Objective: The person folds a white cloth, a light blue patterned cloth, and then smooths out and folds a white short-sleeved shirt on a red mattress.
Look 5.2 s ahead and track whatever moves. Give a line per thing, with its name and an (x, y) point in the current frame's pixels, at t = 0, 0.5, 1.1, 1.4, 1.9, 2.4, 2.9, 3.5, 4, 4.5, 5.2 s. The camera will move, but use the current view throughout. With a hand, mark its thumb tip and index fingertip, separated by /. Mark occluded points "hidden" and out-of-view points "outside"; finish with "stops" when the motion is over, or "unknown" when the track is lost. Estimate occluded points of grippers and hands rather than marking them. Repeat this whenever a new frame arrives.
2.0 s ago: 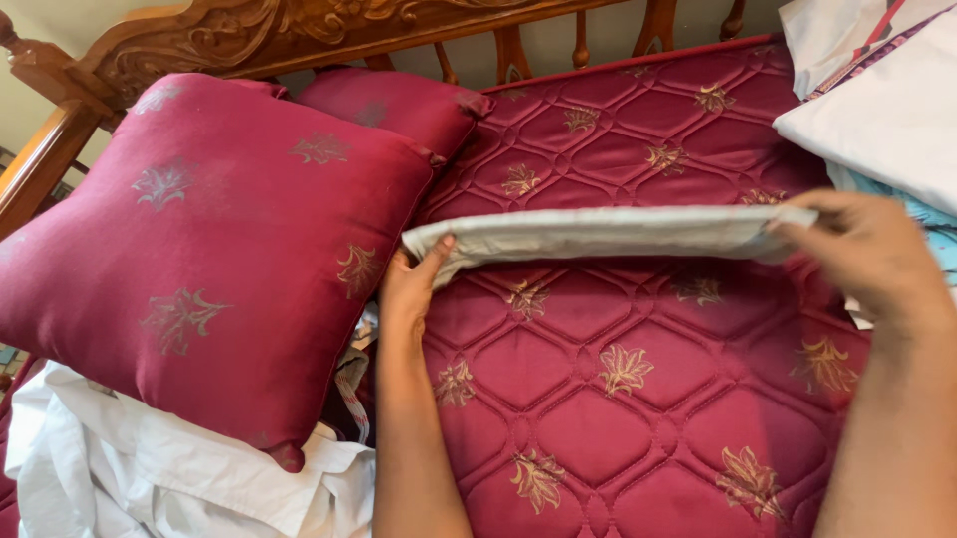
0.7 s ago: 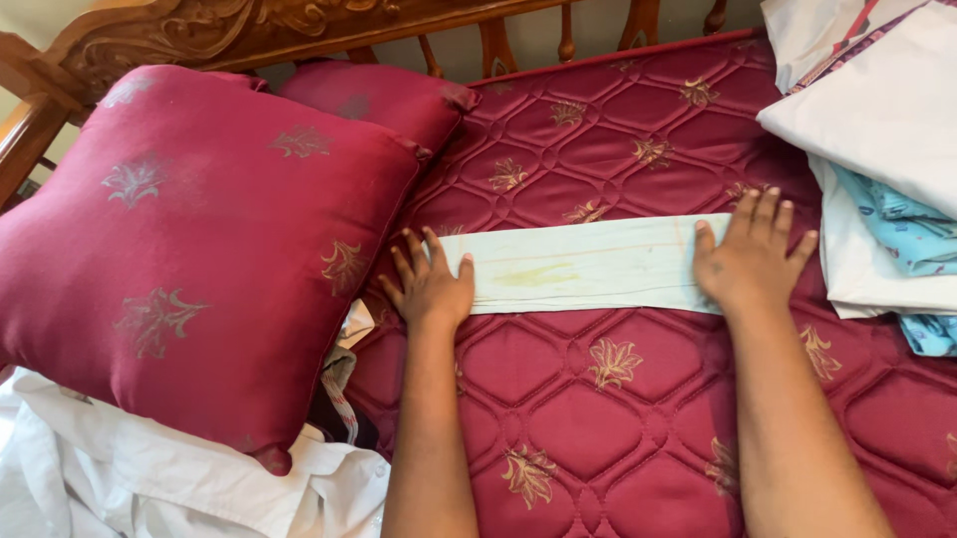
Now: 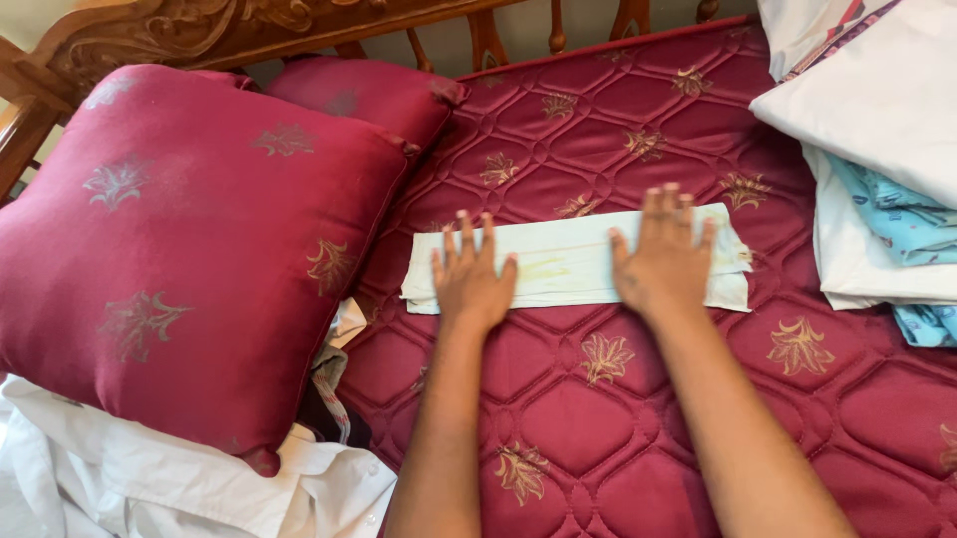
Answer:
pale mint-blue cloth: (576, 262) (583, 262) (580, 258) (617, 251) (514, 259) (518, 277) (533, 266) (535, 259) (537, 265) (540, 264) (584, 209)
left hand: (514, 254)/(483, 213) (499, 246)/(436, 215) (593, 282)/(563, 225) (627, 292)/(592, 233) (501, 232)/(521, 228) (469, 243)/(460, 253) (476, 226)/(451, 213) (549, 273)/(510, 221) (487, 247)/(452, 217) (499, 262)/(483, 215) (518, 271)/(514, 252)
right hand: (616, 229)/(657, 187) (715, 233)/(754, 223) (699, 238)/(718, 217) (758, 196)/(815, 147) (546, 262)/(544, 175) (584, 242)/(608, 252) (598, 227)/(605, 211) (540, 270)/(568, 225) (590, 240)/(624, 200) (580, 247)/(587, 192) (683, 214)/(659, 203)

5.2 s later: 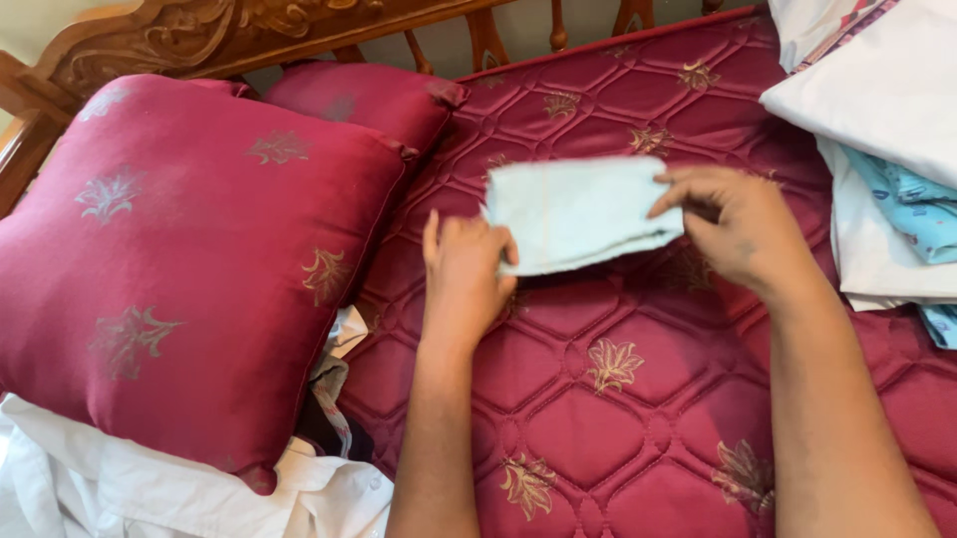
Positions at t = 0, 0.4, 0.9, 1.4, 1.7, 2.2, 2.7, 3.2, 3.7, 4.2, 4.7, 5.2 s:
pale mint-blue cloth: (580, 214) (602, 234) (596, 244) (586, 241) (589, 242) (593, 239) (562, 252) (551, 255) (564, 248) (849, 61) hidden hidden
white short-sleeved shirt: (217, 499) (217, 499) (217, 499) (217, 499) (217, 499) (217, 499) (217, 499) (217, 499) (217, 499) (217, 499) (217, 499) outside
left hand: (514, 278)/(509, 260) (560, 261)/(558, 222) (571, 264)/(515, 216) (554, 252)/(538, 209) (548, 262)/(501, 203) (632, 291)/(598, 235) (546, 247)/(557, 233) (542, 269)/(547, 218) (537, 271)/(510, 217) (516, 252)/(494, 192) (494, 231)/(471, 198) (467, 219)/(476, 208)
right hand: (682, 215)/(657, 205) (562, 241)/(560, 202) (639, 218)/(680, 179) (576, 249)/(593, 200) (649, 228)/(683, 196) (639, 243)/(658, 175) (600, 231)/(579, 200) (550, 284)/(558, 217) (581, 240)/(609, 203) (812, 101)/(814, 87) (539, 257)/(542, 213) (330, 480)/(347, 435)

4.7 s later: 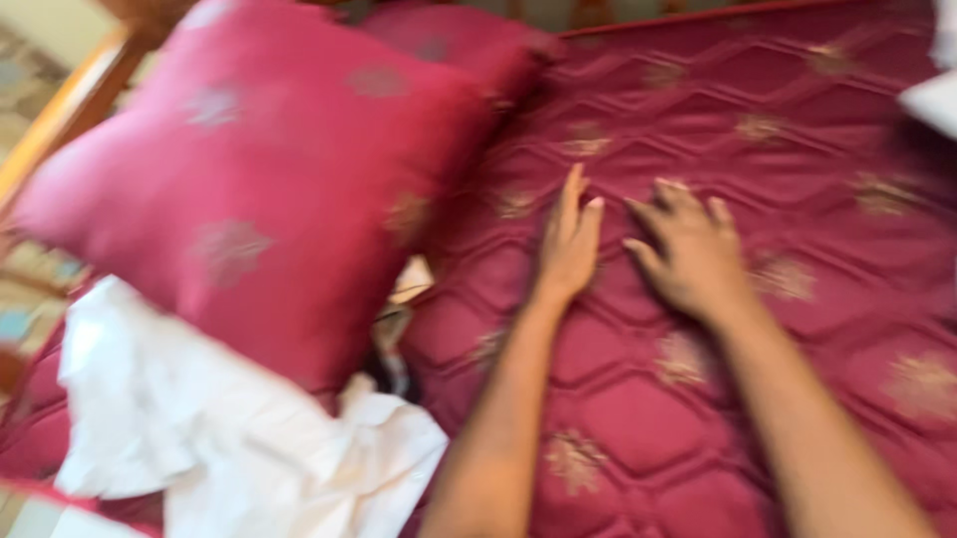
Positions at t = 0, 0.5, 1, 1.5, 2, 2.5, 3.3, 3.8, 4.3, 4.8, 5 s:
white short-sleeved shirt: (269, 448) (240, 467) (333, 384) (330, 417) (650, 268) (594, 303) (732, 257) (751, 254) (732, 223) (713, 295) (715, 326)
large red cushion with leaf motifs: (277, 179) (277, 179) (314, 155) (332, 170) (230, 159) (242, 165) stops
left hand: (591, 204)/(572, 166) (562, 187)/(570, 177) (692, 226)/(684, 219) (578, 301)/(552, 271) (517, 269)/(407, 196) (610, 250)/(585, 213) (574, 254)/(530, 209) (524, 213)/(515, 199) (533, 214)/(473, 154) (507, 215)/(482, 164) (504, 225)/(485, 164)
right hand: (636, 240)/(649, 194) (397, 419)/(417, 380) (494, 253)/(489, 227) (557, 254)/(549, 237) (849, 109)/(900, 56) (607, 232)/(606, 187) (866, 152)/(909, 125) (925, 159)/outside (720, 276)/(708, 179) (627, 378)/(628, 370) (584, 405)/(560, 360)

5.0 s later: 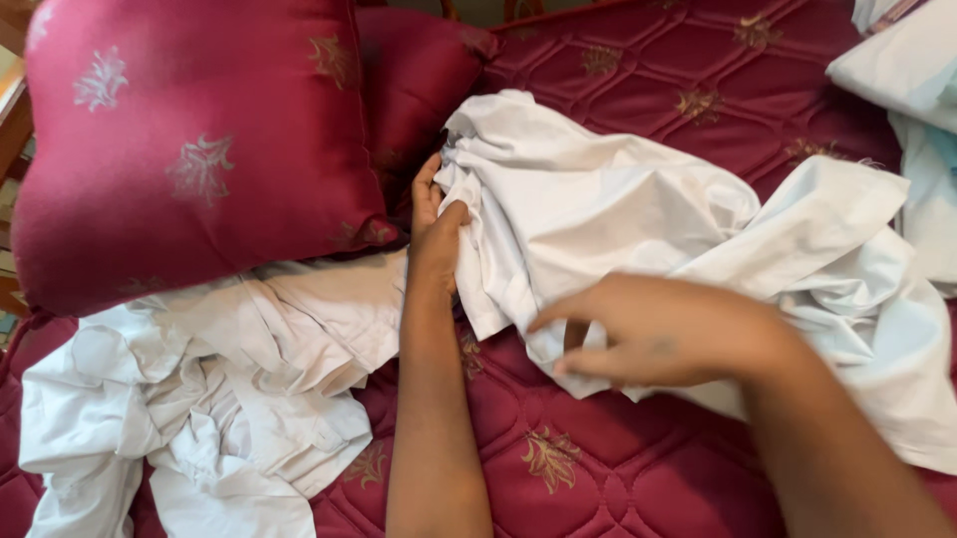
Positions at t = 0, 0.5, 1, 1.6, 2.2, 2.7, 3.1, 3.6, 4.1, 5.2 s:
white short-sleeved shirt: (688, 247) (661, 281) (664, 154) (664, 190) (707, 205) (760, 220) (757, 214) (697, 256) (724, 264) (679, 260)
left hand: (465, 209)/(440, 151) (465, 220)/(419, 197) (451, 202)/(443, 186) (464, 191)/(456, 176) (507, 209)/(468, 135) (597, 271)/(609, 243) (576, 215)/(573, 144) (458, 191)/(488, 194) (517, 251)/(485, 199) (447, 187)/(415, 164)
right hand: (570, 357)/(540, 323) (725, 233)/(733, 184) (789, 164)/(827, 78) (637, 372)/(612, 334) (591, 279)/(570, 260) (613, 209)/(601, 165) (543, 276)/(529, 291) (670, 173)/(635, 178) (605, 229)/(603, 179) (671, 172)/(677, 154)

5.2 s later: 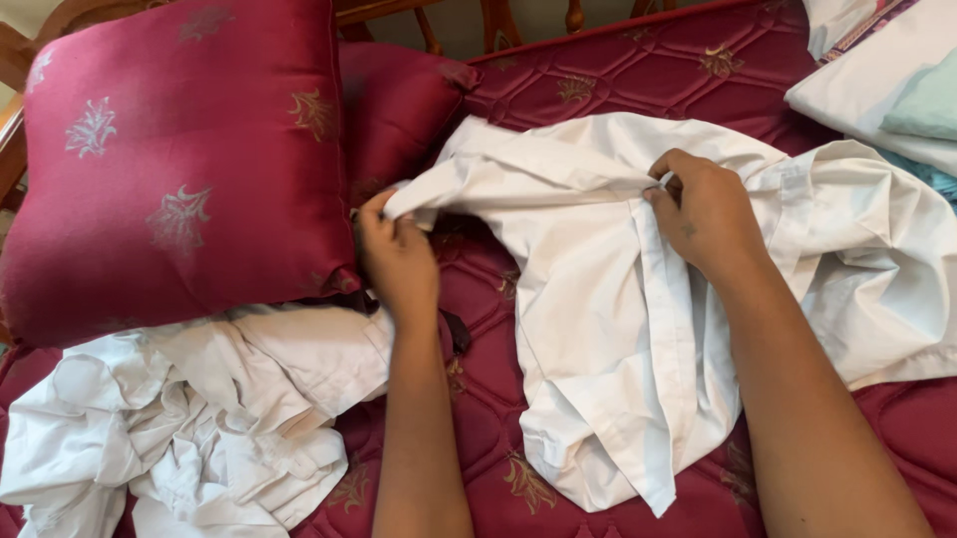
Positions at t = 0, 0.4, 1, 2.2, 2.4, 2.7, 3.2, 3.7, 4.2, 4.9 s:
white short-sleeved shirt: (658, 284) (653, 273) (653, 278) (640, 262) (627, 279) (628, 268) (619, 262) (622, 286) (618, 286) (604, 293)
left hand: (428, 214)/(396, 192) (562, 234)/(515, 178) (544, 231)/(500, 187) (598, 360)/(595, 329) (632, 285)/(606, 217) (672, 361)/(639, 243) (678, 405)/(637, 247) (586, 236)/(605, 219) (626, 273)/(627, 238) (504, 252)/(487, 200)
right hand: (648, 197)/(653, 180) (776, 200)/(817, 141) (880, 209)/(911, 157) (855, 175)/(862, 211) (797, 164)/(837, 200) (843, 149)/(867, 191) (753, 192)/(799, 187) (769, 152)/(743, 139) (784, 150)/(799, 154) (725, 204)/(762, 147)

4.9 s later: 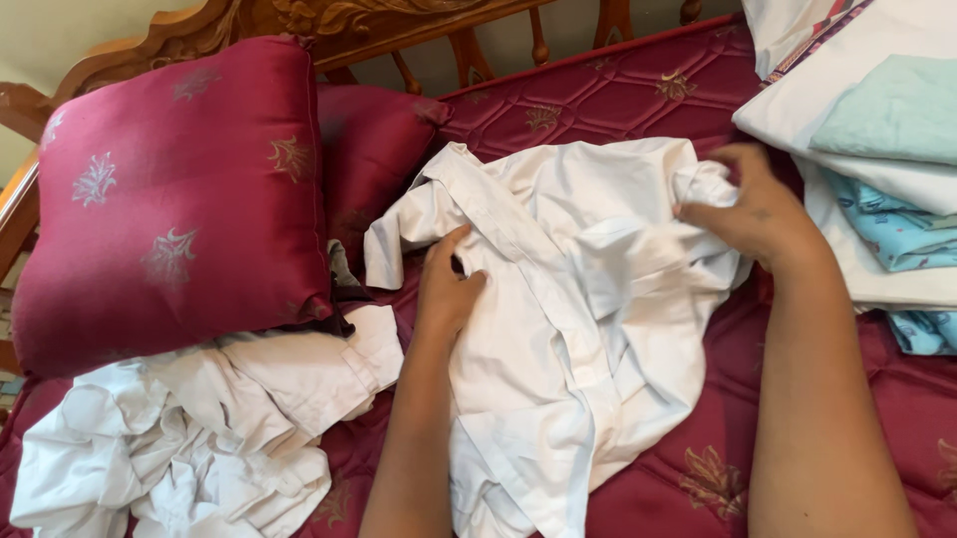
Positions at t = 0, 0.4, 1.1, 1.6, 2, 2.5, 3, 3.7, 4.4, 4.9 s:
white short-sleeved shirt: (576, 306) (545, 272) (552, 275) (574, 278) (563, 284) (567, 284) (579, 289) (593, 265) (608, 268) (611, 259)
left hand: (481, 271)/(463, 223) (444, 202)/(455, 170) (541, 223)/(539, 238) (522, 210)/(516, 217) (572, 232)/(563, 216) (553, 239)/(547, 232) (581, 220)/(583, 178) (552, 201)/(568, 191) (529, 243)/(509, 238) (504, 211)/(475, 185)
right hand: (681, 219)/(713, 166) (704, 303)/(668, 268) (595, 232)/(611, 236) (664, 209)/(673, 211) (603, 246)/(599, 215) (632, 238)/(644, 237) (687, 156)/(681, 174) (745, 167)/(750, 131) (617, 277)/(618, 269) (756, 195)/(813, 124)

